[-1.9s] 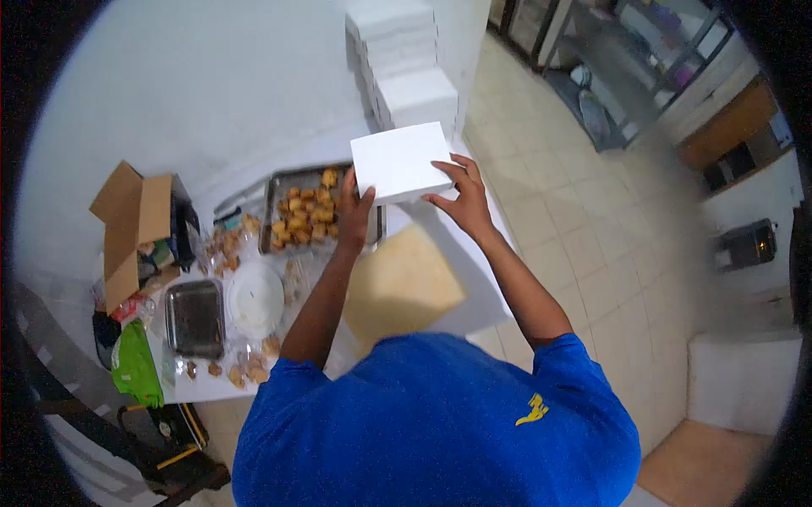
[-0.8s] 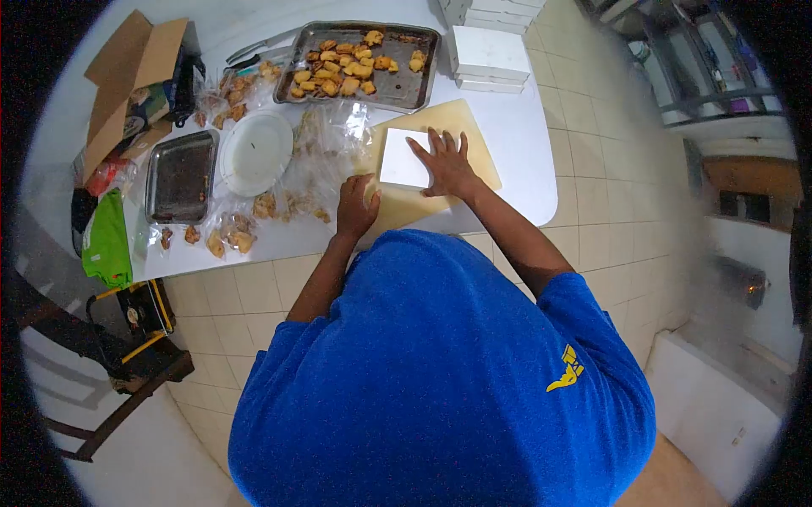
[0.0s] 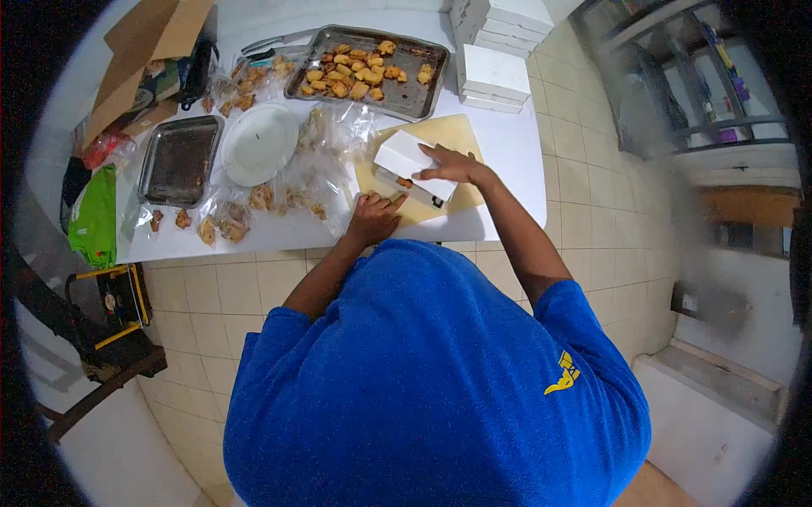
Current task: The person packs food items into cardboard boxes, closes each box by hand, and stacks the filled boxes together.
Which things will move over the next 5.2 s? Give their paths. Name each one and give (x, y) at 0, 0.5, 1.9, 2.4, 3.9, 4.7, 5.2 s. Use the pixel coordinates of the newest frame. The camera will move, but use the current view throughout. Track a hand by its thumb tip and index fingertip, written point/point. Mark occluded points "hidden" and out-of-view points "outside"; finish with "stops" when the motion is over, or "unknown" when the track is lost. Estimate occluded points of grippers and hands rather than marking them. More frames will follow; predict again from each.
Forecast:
white cardboard food box: (416, 167) (424, 158) stops
small clear bag of dark fried food: (183, 219) (183, 219) (183, 219) (191, 221) (389, 209) (378, 209) (371, 204)
left hand: (398, 219)/(406, 193) (399, 220)/(402, 190) (216, 230)/(202, 233) (188, 217)/(184, 221) (374, 206)/(377, 199) (356, 192)/(358, 187) (360, 208)/(366, 192)
right hand: (417, 181)/(424, 145) (452, 121)/(452, 128) (442, 127)/(448, 98) (358, 229)/(345, 220) (405, 205)/(401, 200) (385, 203)/(380, 191) (391, 214)/(386, 201)

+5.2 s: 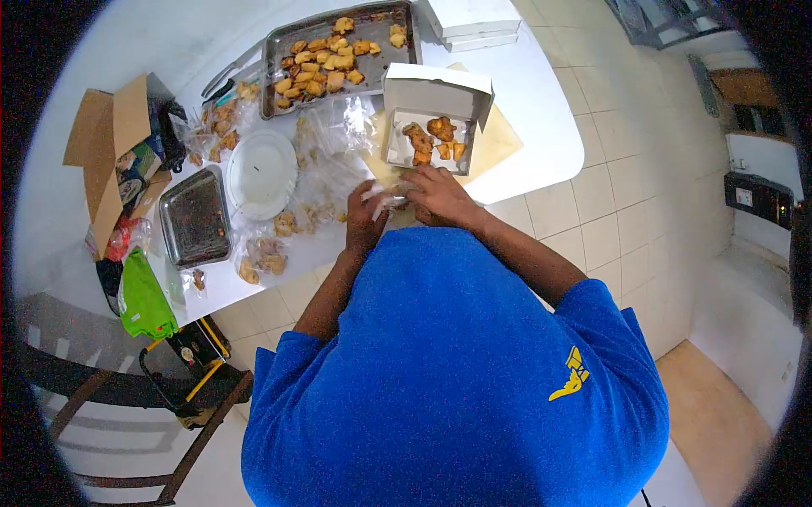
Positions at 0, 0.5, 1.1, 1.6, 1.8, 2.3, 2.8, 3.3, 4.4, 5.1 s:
small clear bag of dark fried food: (392, 199) (386, 201) (392, 193) (390, 194) (389, 195) (387, 201) (386, 200) (388, 205) (430, 148) hidden
left hand: (383, 206)/(382, 189) (370, 203)/(376, 193) (374, 178)/(363, 167) (357, 181)/(359, 175) (357, 187)/(359, 180) (363, 196)/(367, 191) (380, 183)/(377, 176) (379, 203)/(376, 201) (419, 128)/(408, 107) (386, 167)/(400, 141)
right hand: (416, 202)/(406, 190) (405, 195)/(394, 188) (404, 174)/(403, 157) (397, 169)/(391, 159) (397, 171)/(394, 166) (398, 186)/(390, 181) (396, 203)/(391, 192) (394, 199)/(388, 187) (450, 156)/(443, 140) (484, 163)/(474, 166)

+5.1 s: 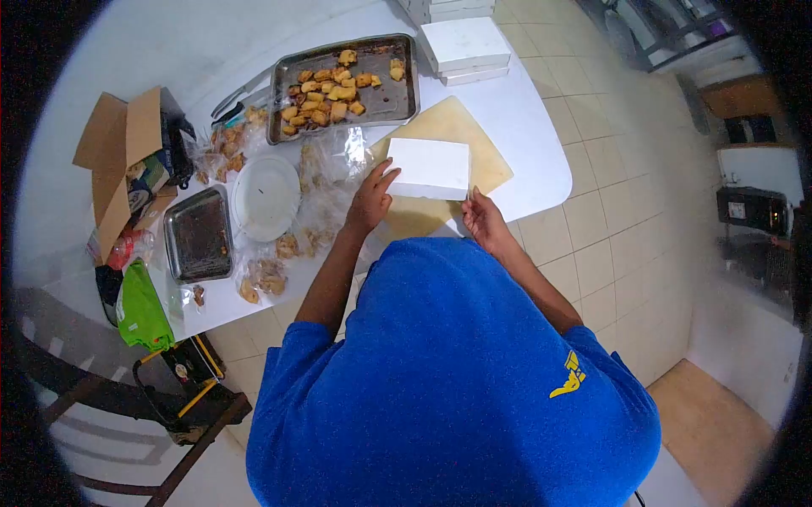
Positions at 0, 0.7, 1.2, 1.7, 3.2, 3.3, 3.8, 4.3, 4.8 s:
white cardboard food box: (428, 169) (426, 170) (428, 170) (435, 159) (465, 38) stops
white cardboard food box: hidden hidden hidden outside outside outside (434, 162) (421, 168) (417, 174)
left hand: (384, 195)/(397, 171) (383, 178)/(375, 165) (404, 185)/(386, 173) (417, 184)/(400, 173) outside (437, 14)/(415, 10) (412, 195)/(396, 179) (416, 207)/(390, 176) (423, 204)/(370, 180)
right hand: (476, 191)/(466, 194) (468, 183)/(469, 186) (467, 188)/(473, 186) (460, 189)/(466, 167) outside (495, 25)/outside (469, 192)/(469, 168) (443, 200)/(416, 153) (443, 205)/(418, 159)

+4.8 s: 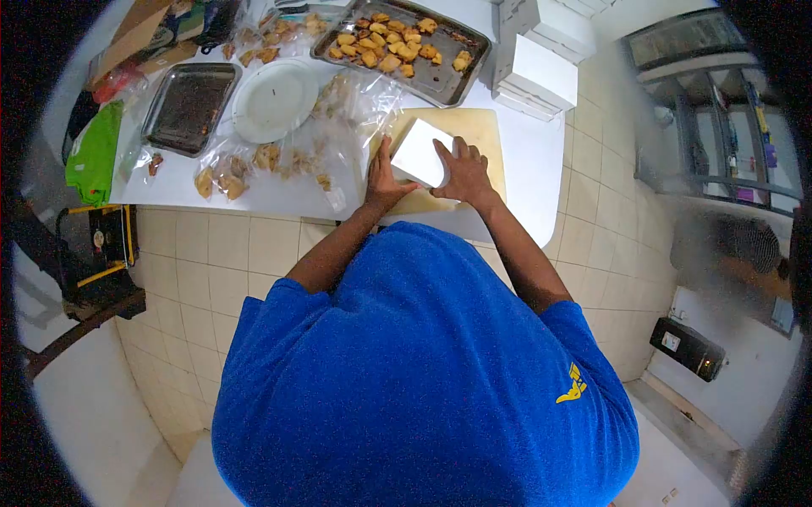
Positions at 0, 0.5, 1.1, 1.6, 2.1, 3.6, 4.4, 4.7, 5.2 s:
white cardboard food box: (428, 156) (428, 157) (434, 162) (448, 143) (443, 156) stops
clear bag of golden fried food: (266, 157) (266, 157) (266, 157) (266, 157) (266, 157) (305, 174) (306, 177) (282, 173) (299, 188)
left hand: (418, 185)/(385, 137) (423, 189)/(384, 135) (421, 187)/(384, 137) (388, 186)/(389, 161) (323, 218)/(324, 211) (268, 162)/(270, 151) (270, 151)/(276, 156) (254, 165)/(253, 164) (277, 211)/(276, 206)
right hand: (436, 194)/(438, 143) (436, 193)/(440, 142) (446, 176)/(446, 137) (510, 100)/(513, 93) (485, 150)/(483, 119) (301, 167)/(302, 166) (308, 156)/(313, 156) (290, 169)/(295, 164) (317, 218)/(317, 212)

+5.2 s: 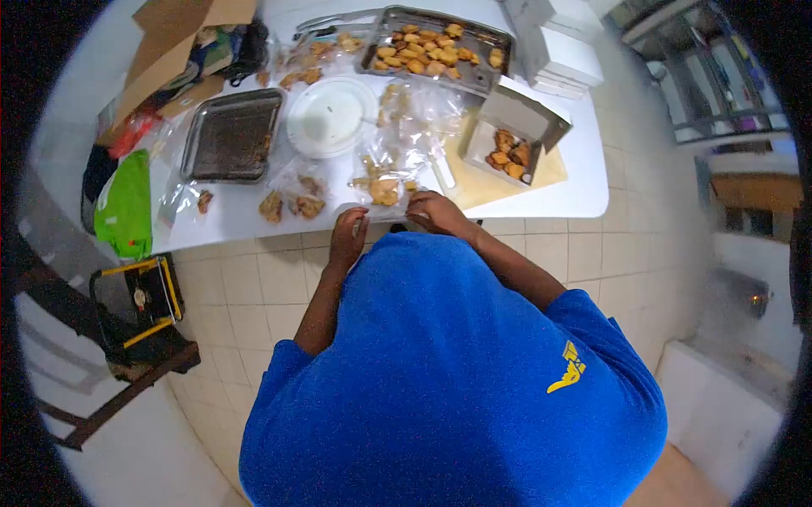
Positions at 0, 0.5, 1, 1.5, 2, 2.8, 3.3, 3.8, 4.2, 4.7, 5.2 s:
white cardboard food box: (514, 137) (514, 137) (514, 137) (514, 137) (514, 137) (527, 131) (515, 133) (527, 134) stops
clear bag of golden fried food: (384, 194) (382, 191) (387, 187) (381, 166) (451, 161) (523, 160) stops
left hand: (367, 219)/(364, 215) (357, 193)/(352, 187) (381, 211)/(372, 185) (381, 192)/(377, 172) (449, 167)/(442, 156) (499, 105)/(482, 83) (476, 110)/(471, 100) (510, 112)/(502, 105) (499, 111)/(492, 109) (495, 113)/(488, 110) (508, 112)/(501, 109)
right hand: (413, 218)/(410, 213) (409, 189)/(405, 185) (402, 178)/(403, 169) (403, 155)/(408, 144) (489, 216)/(482, 213) (560, 144)/(580, 119) (563, 129)/(568, 101) (553, 112)/(555, 105) (548, 135)/(554, 122) (532, 175)/(528, 156) (538, 172)/(534, 156)

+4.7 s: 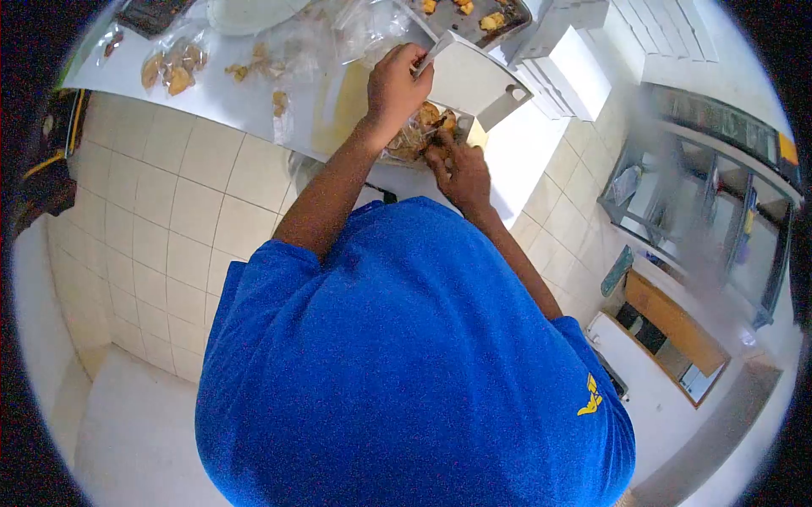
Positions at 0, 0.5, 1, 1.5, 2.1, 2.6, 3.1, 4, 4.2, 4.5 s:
white cardboard food box: (452, 108) (460, 108) (459, 109) (458, 112) (457, 110) (453, 116) (447, 114) (434, 129) stops
brown fried chicken piece: (445, 131) (453, 141) (452, 129) (460, 130) (475, 136) (501, 404) (460, 188) hidden hidden hidden
left hand: (429, 64)/(423, 57) (443, 71)/(438, 62) (438, 69)/(433, 60) (440, 70)/(434, 63) (427, 66)/(420, 60) (432, 68)/(423, 64) (422, 64)/(412, 61) (389, 84)/(414, 72) (367, 96)/(395, 85) (381, 99)/(404, 75)
right hand: (429, 159)/(440, 135) (442, 159)/(450, 140) (455, 132)/(465, 131) (467, 146)/(468, 144) (494, 150)/(487, 147) (566, 421)/(574, 385) (508, 196)/(502, 187) (483, 155)/(490, 132) (472, 160)/(476, 136) (470, 168)/(485, 141)

